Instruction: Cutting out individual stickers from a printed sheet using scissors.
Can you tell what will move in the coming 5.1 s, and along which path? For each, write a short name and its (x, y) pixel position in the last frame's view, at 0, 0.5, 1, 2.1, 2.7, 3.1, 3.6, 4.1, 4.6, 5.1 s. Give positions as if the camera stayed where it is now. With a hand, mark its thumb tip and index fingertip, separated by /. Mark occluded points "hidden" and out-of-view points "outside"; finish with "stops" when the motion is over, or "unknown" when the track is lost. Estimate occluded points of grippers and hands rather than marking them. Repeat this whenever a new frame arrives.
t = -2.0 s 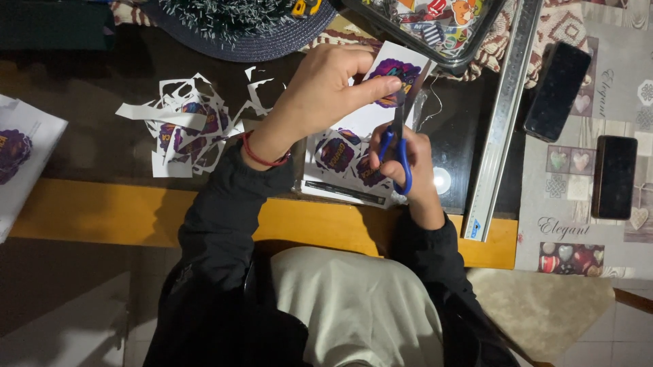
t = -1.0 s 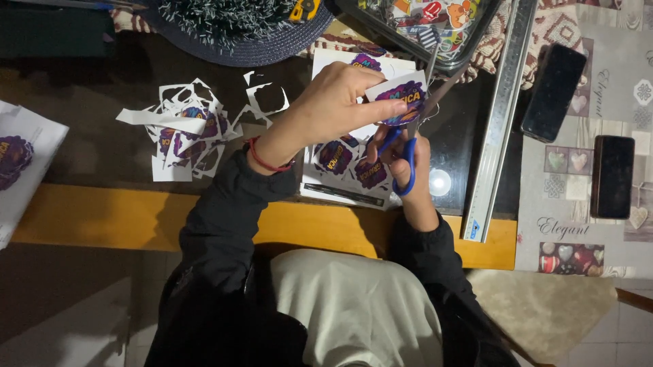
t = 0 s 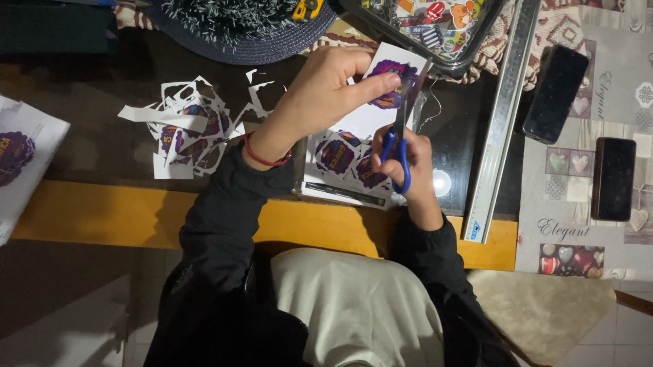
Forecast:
blue-handled scissors: (400, 123) (410, 126) (412, 124) (396, 123) (398, 123) (407, 126) (402, 124) (408, 123) (408, 121) (414, 121)
purple logo sticker on white paper: (392, 84) (400, 99) (399, 98) (384, 82) (389, 91) (395, 100) (390, 98) (396, 90) stops
left hand: (398, 81)/(363, 100) (402, 96)/(354, 106) (403, 97)/(362, 110) (394, 74)/(360, 92) (396, 84)/(344, 90) (397, 94)/(345, 95) (395, 91)/(347, 95) (386, 344)/outside (398, 354)/outside (401, 125)/(396, 93)
right hand: (382, 168)/(376, 151) (397, 170)/(374, 139) (393, 166)/(380, 142) (378, 169)/(373, 154) (382, 172)/(372, 148) (391, 170)/(375, 145) (387, 171)/(378, 152) (390, 164)/(381, 145) (391, 163)/(382, 141) (392, 144)/(393, 137)

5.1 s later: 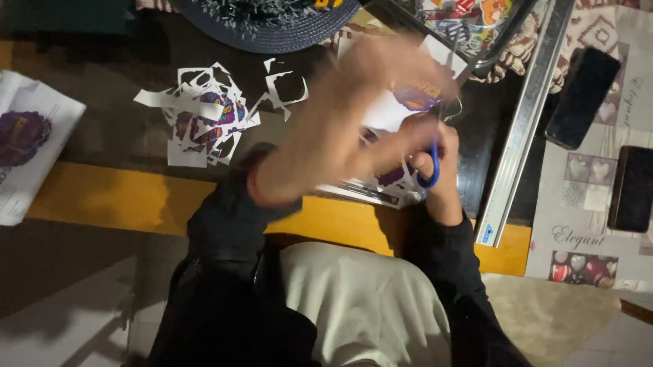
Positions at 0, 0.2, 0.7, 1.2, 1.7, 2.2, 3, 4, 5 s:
blue-handled scissors: (434, 120) (428, 122) (433, 120) (433, 121) (438, 120) (428, 118) (417, 114) stops
purple logo sticker on white paper: (418, 87) (416, 89) (421, 103) (418, 105) (426, 102) (413, 97) (397, 81) (412, 61) (411, 70)
left hand: (432, 130)/(431, 96) (423, 75)/(400, 62) (430, 96)/(382, 105) (430, 97)/(378, 100) (435, 97)/(401, 111) (423, 92)/(380, 96) (419, 68)/(377, 81) (423, 64)/(379, 80) (420, 73)/(367, 82)
right hand: (409, 143)/(410, 136) (410, 163)/(398, 142) (415, 157)/(394, 131) (418, 164)/(397, 138) (415, 158)/(397, 136) (406, 159)/(398, 141) (398, 159)/(393, 145) (393, 163)/(386, 139) (395, 161)/(390, 141)

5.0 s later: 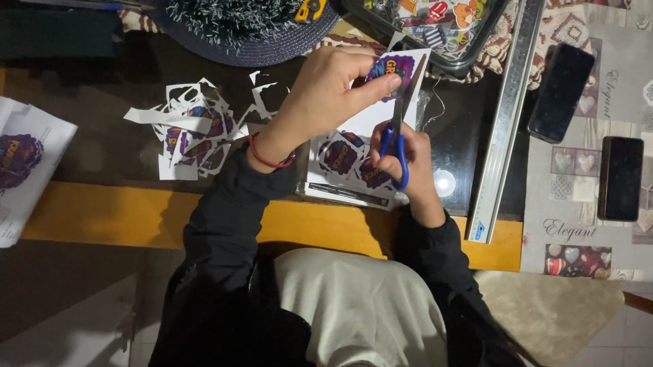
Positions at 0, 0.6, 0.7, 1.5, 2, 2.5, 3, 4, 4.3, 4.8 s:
blue-handled scissors: (398, 118) (413, 123) (415, 123) (415, 121) (406, 119) (402, 118) (394, 119) (412, 123) (409, 122) (403, 120)
purple logo sticker on white paper: (389, 76) (399, 104) (400, 105) (400, 102) (390, 86) (385, 78) (384, 71) (399, 94) (396, 89) (392, 80)
left hand: (398, 78)/(347, 90) (406, 105)/(352, 99) (406, 106)/(352, 100) (405, 104)/(352, 95) (398, 84)/(369, 99) (394, 74)/(354, 85) (393, 65)/(352, 81) (408, 88)/(360, 93) (405, 84)/(353, 89) (403, 70)/(350, 81)
right hand: (379, 164)/(376, 145) (397, 163)/(381, 134) (398, 164)/(379, 135) (396, 161)/(385, 141) (388, 162)/(381, 146) (385, 164)/(379, 151) (378, 165)/(375, 155) (399, 168)/(379, 142) (394, 165)/(382, 152) (387, 167)/(380, 153)

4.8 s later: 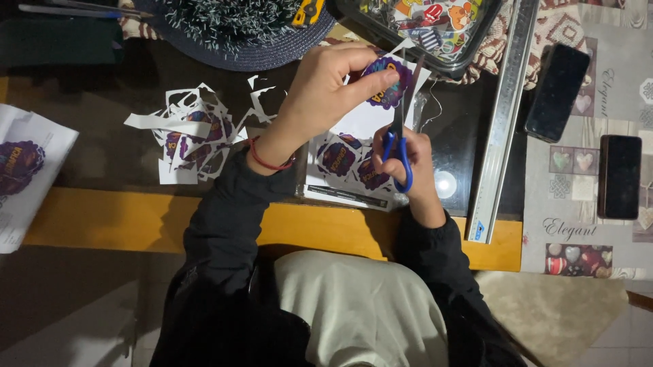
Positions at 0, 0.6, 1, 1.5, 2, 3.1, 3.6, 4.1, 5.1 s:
purple logo sticker on white paper: (387, 82) (388, 86) (386, 87) (393, 94) (395, 98) (394, 98) (399, 102) (392, 98) (385, 95)
left hand: (398, 72)/(345, 84) (400, 78)/(351, 87) (398, 78)/(353, 88) (402, 86)/(357, 96) (403, 93)/(355, 96) (402, 87)/(359, 99) (405, 93)/(358, 101) (401, 90)/(356, 98) (400, 84)/(363, 97)
right hand: (383, 168)/(377, 154) (383, 168)/(371, 148) (381, 167)/(375, 153) (387, 164)/(377, 144) (392, 163)/(382, 149) (392, 163)/(381, 145) (397, 163)/(377, 137) (391, 163)/(383, 150) (389, 164)/(376, 144)

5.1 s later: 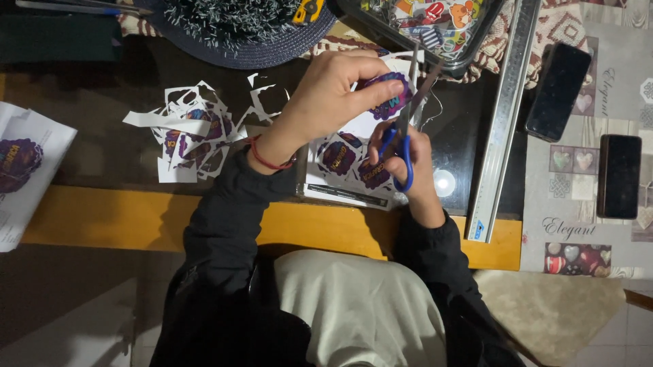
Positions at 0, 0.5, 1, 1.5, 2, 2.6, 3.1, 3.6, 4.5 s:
purple logo sticker on white paper: (386, 95) (383, 94) (376, 83) (377, 87) (378, 89) (377, 90) (379, 91) (377, 86) (387, 99)
left hand: (401, 84)/(364, 96) (400, 83)/(356, 93) (398, 75)/(369, 87) (398, 80)/(357, 88) (397, 80)/(360, 90) (398, 81)/(357, 89) (400, 83)/(363, 92) (399, 82)/(380, 85) (406, 92)/(374, 99)

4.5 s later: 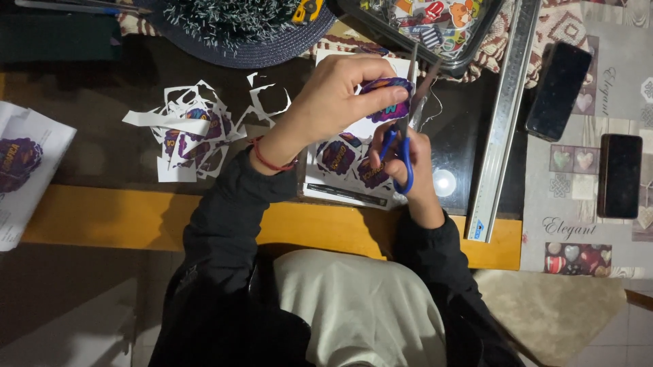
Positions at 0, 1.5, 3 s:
left hand: (406, 91)/(373, 98) (409, 95)/(388, 106) (401, 81)/(398, 85)

